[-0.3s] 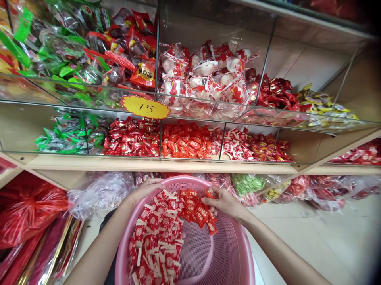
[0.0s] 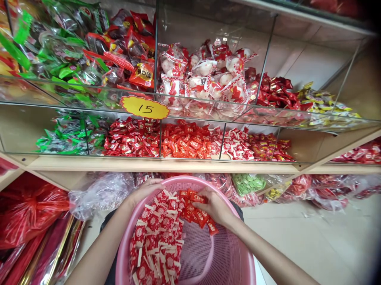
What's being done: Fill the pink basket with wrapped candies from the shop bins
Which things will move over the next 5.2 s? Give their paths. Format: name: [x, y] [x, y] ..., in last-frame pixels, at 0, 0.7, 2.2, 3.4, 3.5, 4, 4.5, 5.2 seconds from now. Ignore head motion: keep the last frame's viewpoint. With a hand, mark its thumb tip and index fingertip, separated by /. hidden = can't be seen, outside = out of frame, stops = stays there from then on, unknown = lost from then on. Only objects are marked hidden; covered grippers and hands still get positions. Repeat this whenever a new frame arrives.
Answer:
pink plastic basket: [185, 246] [185, 246] [185, 234] [186, 235] [186, 235] [185, 237] stops
small bunch of orange wrapped candies: [201, 199] [190, 197] hidden hidden hidden hidden hidden hidden
small bunch of orange wrapped candies: hidden hidden [179, 142] [175, 132] [176, 132] [182, 190] [181, 191] [202, 197]
right hand: [194, 203]/[199, 204] [195, 201]/[193, 198] [175, 144]/[180, 144] [177, 140]/[174, 136] [178, 141]/[176, 135] [185, 194]/[184, 190] [184, 191]/[182, 190] [203, 199]/[205, 198]

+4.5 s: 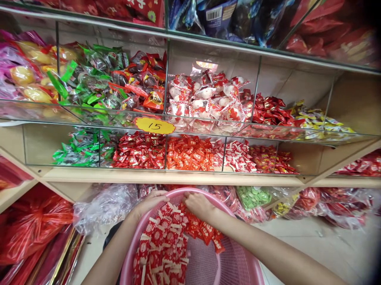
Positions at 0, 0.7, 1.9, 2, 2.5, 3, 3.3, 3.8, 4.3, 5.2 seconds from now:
pink plastic basket: [190, 255] [191, 255] [191, 246] stops
small bunch of orange wrapped candies: [185, 203] [206, 210] hidden hidden hidden hidden hidden hidden hidden hidden
right hand: [189, 204]/[186, 203] [208, 212]/[210, 211] [174, 162]/[178, 153] [174, 161]/[178, 152] [185, 152]/[180, 146] [177, 161]/[175, 156] [177, 160]/[175, 156] [180, 164]/[180, 160] [199, 152]/[201, 151] [197, 158]/[201, 156]

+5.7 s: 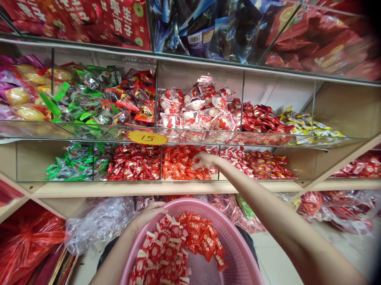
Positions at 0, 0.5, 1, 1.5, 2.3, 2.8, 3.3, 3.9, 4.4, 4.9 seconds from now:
pink plastic basket: [190, 262] [191, 262] [190, 264] [190, 267] [189, 270] [188, 272] [189, 273] [189, 275] stops
small bunch of orange wrapped candies: hidden hidden [193, 167] [193, 166] [191, 211] [194, 212] [196, 215] [214, 218] [211, 233] [206, 233]
right hand: [193, 169]/[197, 167] [189, 170]/[196, 167] [190, 178]/[194, 173] [193, 176]/[195, 172] [198, 217]/[194, 213] [198, 216]/[197, 212] [197, 217]/[200, 213] [211, 222]/[210, 225] [208, 235]/[215, 232] [205, 236]/[212, 230]

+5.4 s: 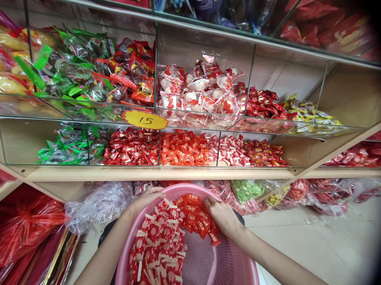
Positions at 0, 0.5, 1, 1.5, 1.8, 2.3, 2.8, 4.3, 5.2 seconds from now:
pink plastic basket: [186, 251] [186, 251] [186, 252] [186, 252] [186, 251] [186, 252] [186, 251] [188, 237] [188, 238]
right hand: [214, 206]/[209, 205] [213, 210]/[209, 209] [212, 212]/[209, 212] [203, 217]/[205, 210] [213, 206]/[208, 204] [215, 210]/[210, 211] [211, 213]/[207, 211] [178, 156]/[181, 152] [182, 157]/[185, 152]

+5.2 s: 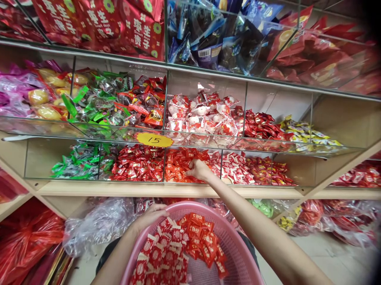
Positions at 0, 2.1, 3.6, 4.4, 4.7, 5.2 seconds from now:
pink plastic basket: [192, 265] [192, 273] outside stops
small bunch of orange wrapped candies: [190, 166] [179, 171] [194, 254] [196, 252] [194, 247] [196, 238]
right hand: [186, 174]/[190, 169] [176, 179]/[180, 170] [202, 263]/[198, 262] [206, 263]/[198, 255] [200, 263]/[195, 251] [195, 256]/[195, 246]

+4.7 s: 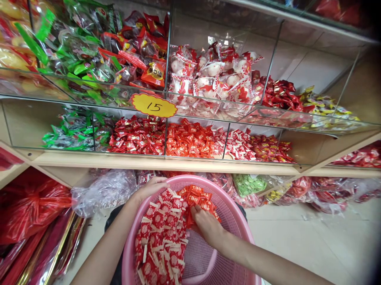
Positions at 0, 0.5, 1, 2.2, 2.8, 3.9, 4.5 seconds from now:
pink plastic basket: [190, 243] [190, 242] [189, 241] [191, 231] [191, 229] stops
right hand: [197, 225]/[193, 215] [193, 219]/[194, 212] [195, 216]/[194, 213] [206, 150]/[206, 149] [186, 144]/[186, 148] [181, 147]/[178, 146] [182, 149]/[183, 144]

